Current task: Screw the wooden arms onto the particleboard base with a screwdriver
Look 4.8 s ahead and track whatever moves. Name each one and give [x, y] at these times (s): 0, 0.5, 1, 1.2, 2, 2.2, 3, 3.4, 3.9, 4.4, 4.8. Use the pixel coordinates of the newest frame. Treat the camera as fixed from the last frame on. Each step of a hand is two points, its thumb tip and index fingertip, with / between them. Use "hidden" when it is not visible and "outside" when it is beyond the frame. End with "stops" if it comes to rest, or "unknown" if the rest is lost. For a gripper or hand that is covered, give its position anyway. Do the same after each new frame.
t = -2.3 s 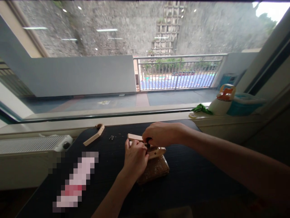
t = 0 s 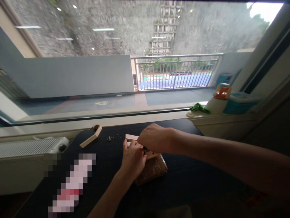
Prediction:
black-handled screwdriver: [145, 148] [144, 146] [145, 146] [145, 146] [146, 144] [144, 147] [144, 147] [145, 140] [146, 144] [145, 143] [144, 142]

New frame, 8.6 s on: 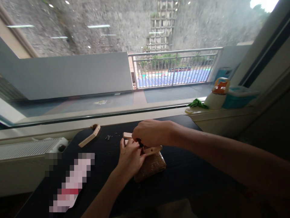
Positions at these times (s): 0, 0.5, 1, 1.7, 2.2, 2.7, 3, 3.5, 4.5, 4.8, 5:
black-handled screwdriver: [140, 144] [142, 137] [138, 138] [141, 147] [142, 144] [142, 142] [142, 142] [141, 141] [143, 143] hidden hidden
right hand: [145, 141]/[142, 144] [143, 140]/[143, 140] [141, 140]/[140, 141] [146, 145]/[143, 144] [146, 142]/[144, 144] [144, 142]/[143, 142] [144, 143]/[142, 143] [145, 142]/[144, 142] [146, 146]/[146, 143] stops

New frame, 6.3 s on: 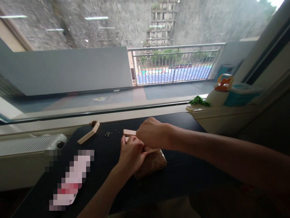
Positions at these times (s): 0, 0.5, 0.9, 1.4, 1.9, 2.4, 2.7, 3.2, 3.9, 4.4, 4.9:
black-handled screwdriver: hidden [169, 137] [165, 141] [172, 141] [152, 136] [158, 145] [159, 164] [153, 166] [151, 166] [149, 171] [149, 165]
particleboard base with wooden arms: [149, 155] [149, 153] [151, 153] [150, 152] [146, 155] [148, 165] [152, 183] stops
left hand: [147, 150]/[147, 145] [144, 150]/[147, 150] [145, 149]/[147, 152] [135, 148]/[133, 138] [138, 158]/[132, 145] [141, 169]/[137, 156] [143, 184]/[139, 169] [145, 182]/[143, 173] stops
right hand: [145, 143]/[144, 142] [169, 139]/[164, 137] [163, 145]/[159, 139] [175, 144]/[171, 139] [146, 138]/[149, 137] [151, 148]/[153, 146] [154, 167]/[156, 162] [147, 170]/[149, 166] [146, 169]/[149, 166] [142, 176]/[145, 170] [144, 169]/[147, 163]

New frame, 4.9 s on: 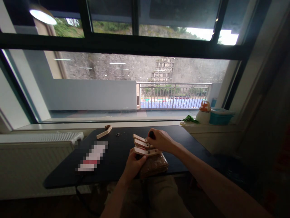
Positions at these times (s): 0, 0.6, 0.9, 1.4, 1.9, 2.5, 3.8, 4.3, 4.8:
black-handled screwdriver: [151, 137] [152, 138] [150, 139] [150, 141] stops
right hand: [148, 138]/[149, 138] [148, 138]/[150, 139] [148, 144]/[147, 142] [152, 143]/[149, 142] [148, 141]/[148, 137] [151, 140]/[150, 138] [149, 143]/[148, 139] [154, 141]/[152, 137] [150, 141]/[149, 138]

